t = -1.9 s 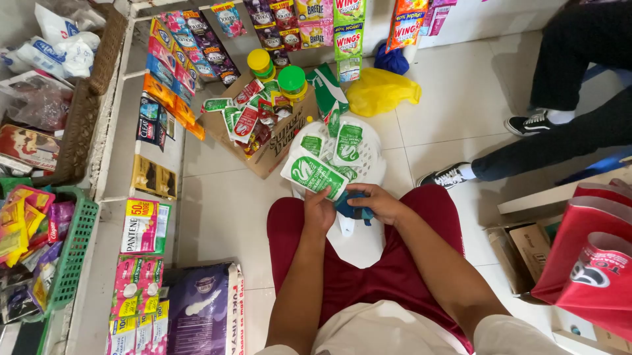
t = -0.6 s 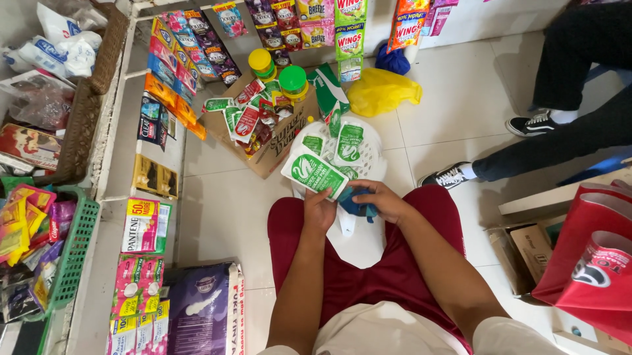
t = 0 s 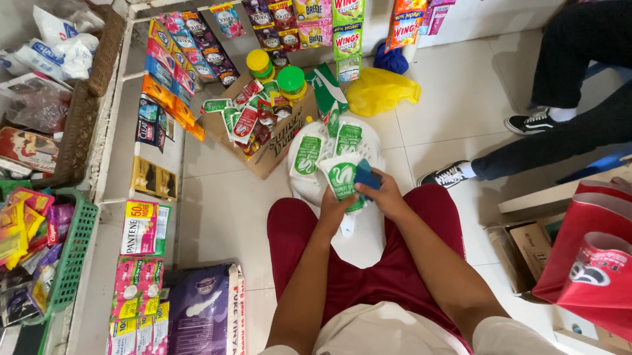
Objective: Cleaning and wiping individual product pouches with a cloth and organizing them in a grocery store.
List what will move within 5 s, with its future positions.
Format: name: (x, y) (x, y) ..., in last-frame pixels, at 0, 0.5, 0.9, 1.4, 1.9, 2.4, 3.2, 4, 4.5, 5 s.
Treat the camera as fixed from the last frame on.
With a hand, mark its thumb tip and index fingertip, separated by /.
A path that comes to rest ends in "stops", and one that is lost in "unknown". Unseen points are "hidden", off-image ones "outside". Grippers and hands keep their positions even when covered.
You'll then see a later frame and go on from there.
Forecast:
green and white Silver Swan pouch: (343, 181) (352, 185) (361, 193) (359, 193) (349, 183) (310, 162) (15, 213) outside outside outside
blue wiping cloth: (367, 177) (378, 173) (394, 164) (389, 164) (389, 160) outside stops
left hand: (358, 197)/(348, 180) (366, 201)/(356, 187) (372, 211)/(363, 194) (370, 210)/(362, 194) (361, 199)/(347, 182) (322, 180)/(307, 162) (39, 257)/outside outside outside outside
right hand: (355, 188)/(359, 171) (365, 173)/(370, 171) (387, 160)/(391, 158) (375, 163)/(383, 163) (388, 166)/(401, 153) (341, 174)/(337, 154) (82, 240)/(64, 193) outside outside outside

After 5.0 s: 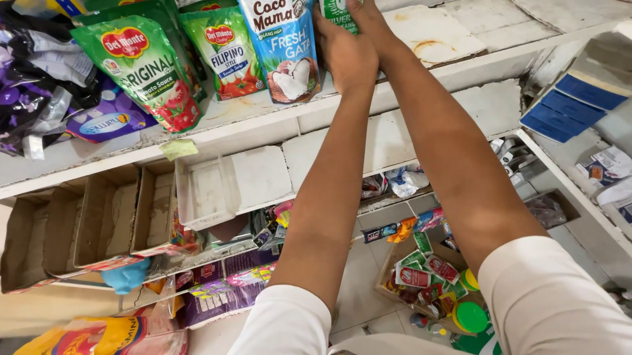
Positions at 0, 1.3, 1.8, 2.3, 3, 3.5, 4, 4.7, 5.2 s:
green and white Silver Swan pouch: (341, 12) hidden hidden (309, 0) hidden hidden hidden hidden hidden
blue wiping cloth: outside outside outside outside outside outside outside (584, 261) (611, 257)
green and white Silver Swan pouch: (559, 323) (559, 323) (559, 323) (559, 323) (559, 323) (559, 323) (559, 323) (503, 269) (520, 280)
left hand: (353, 6)/(316, 7) (358, 7)/(341, 7) (359, 27)/(334, 14) (341, 33)/(286, 3) (484, 264)/(494, 247) (492, 281)/(507, 275) (488, 266)/(491, 256) (473, 270)/(468, 266) (497, 280)/(498, 285)

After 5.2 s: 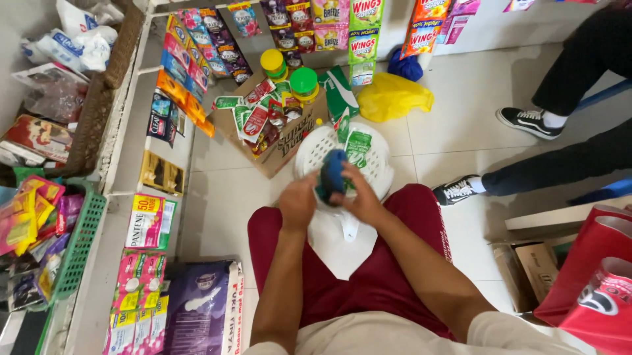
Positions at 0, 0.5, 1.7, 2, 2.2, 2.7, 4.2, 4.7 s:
blue wiping cloth: (332, 177) (361, 210) (346, 195) (334, 208) (336, 206) (330, 207) (338, 210) (352, 201)
green and white Silver Swan pouch: (320, 187) (349, 195) (342, 185) (336, 185) (339, 182) (326, 183) (327, 186) (343, 200)
left hand: (313, 180)/(316, 181) (348, 205)/(336, 188) (332, 197)/(336, 189) (316, 195)/(329, 189) (320, 196)/(329, 185) (309, 197)/(317, 179) (318, 201)/(317, 180) (340, 205)/(336, 188)
right hand: (332, 198)/(341, 174) (348, 196)/(351, 195) (335, 218)/(344, 188) (328, 237)/(331, 213) (330, 230)/(336, 202) (336, 219)/(330, 207) (334, 229)/(333, 217) (349, 204)/(353, 185)

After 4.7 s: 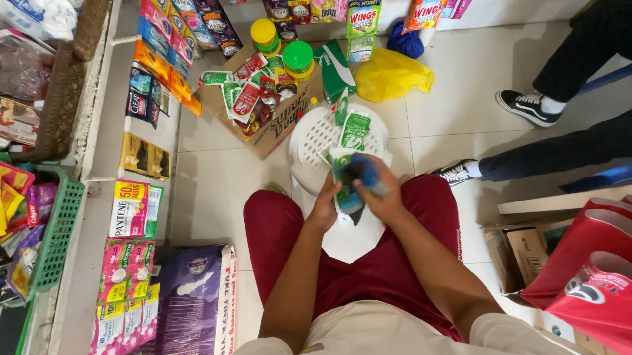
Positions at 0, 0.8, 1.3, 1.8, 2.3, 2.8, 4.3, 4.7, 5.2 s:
blue wiping cloth: (358, 180) (339, 187) (346, 179) (344, 182) (327, 186) (327, 189) (431, 203) (535, 302) (560, 295)
green and white Silver Swan pouch: (345, 179) (343, 180) (343, 193) (342, 192) (339, 172) (337, 168) (434, 185) (534, 299) (523, 294)
left hand: (340, 184)/(335, 167) (331, 176)/(338, 173) (336, 181)/(337, 166) (331, 180)/(340, 173) (321, 177)/(333, 173) (325, 177)/(334, 177) (402, 188)/(419, 187) (548, 299)/(538, 289) (542, 285)/(546, 285)
right hand: (351, 183)/(356, 164) (338, 189)/(336, 171) (349, 181)/(345, 159) (345, 183)/(344, 160) (342, 189)/(335, 177) (336, 196)/(340, 190) (440, 216)/(434, 208) (529, 302)/(556, 295) (549, 309)/(578, 281)

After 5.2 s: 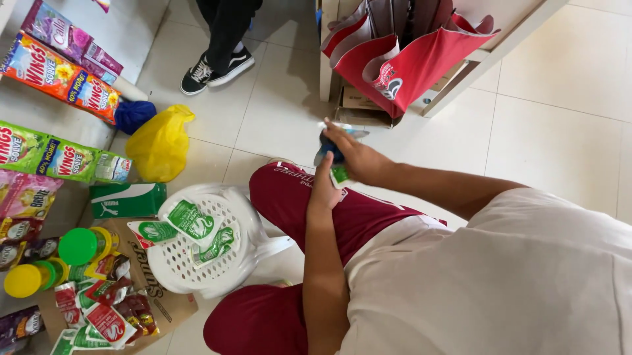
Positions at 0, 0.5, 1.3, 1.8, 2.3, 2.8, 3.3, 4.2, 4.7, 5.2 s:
blue wiping cloth: (332, 147) (331, 158) (331, 151) (332, 154) (330, 163) (322, 151) (321, 146) (335, 186) (330, 187) (327, 182)
green and white Silver Swan pouch: (336, 163) (324, 142) (323, 146) (325, 146) (324, 144) (334, 168) (332, 164) (319, 152) stops
left hand: (328, 149)/(334, 141) (310, 150)/(319, 137) (309, 154)/(314, 137) (310, 155)/(313, 138) (309, 158)/(315, 142) (307, 157)/(323, 143) (303, 160)/(317, 145) (293, 164)/(305, 143) stops
right hand: (343, 157)/(322, 132) (342, 168)/(331, 174) (335, 176)/(319, 147) (335, 168)/(324, 157) (328, 178)/(317, 158) (326, 163)/(315, 141) (327, 158)/(314, 142) (342, 194)/(328, 190) (346, 185)/(338, 188) (337, 190)/(330, 182)

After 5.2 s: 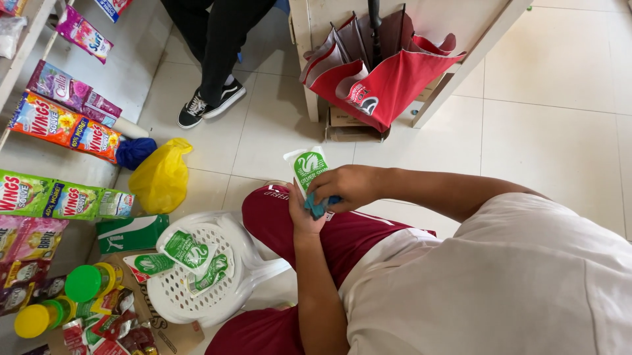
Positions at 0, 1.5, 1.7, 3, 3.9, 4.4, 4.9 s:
blue wiping cloth: (318, 203) (289, 168) (279, 193) (229, 261) (232, 235) (228, 239) (235, 238)
green and white Silver Swan pouch: (311, 172) (309, 191) (285, 178) (242, 265) (236, 264) stops
left hand: (286, 183)/(296, 164) (285, 190)/(294, 171) (277, 200)/(281, 181) (243, 270)/(221, 265) (237, 273)/(217, 270) (235, 275)/(215, 270) (238, 268)/(217, 263)
right hand: (329, 210)/(321, 203) (301, 173)/(289, 161) (294, 204)/(278, 194) (236, 263)/(216, 257) (228, 233)/(224, 230) (222, 230)/(227, 236) (230, 244)/(227, 235)

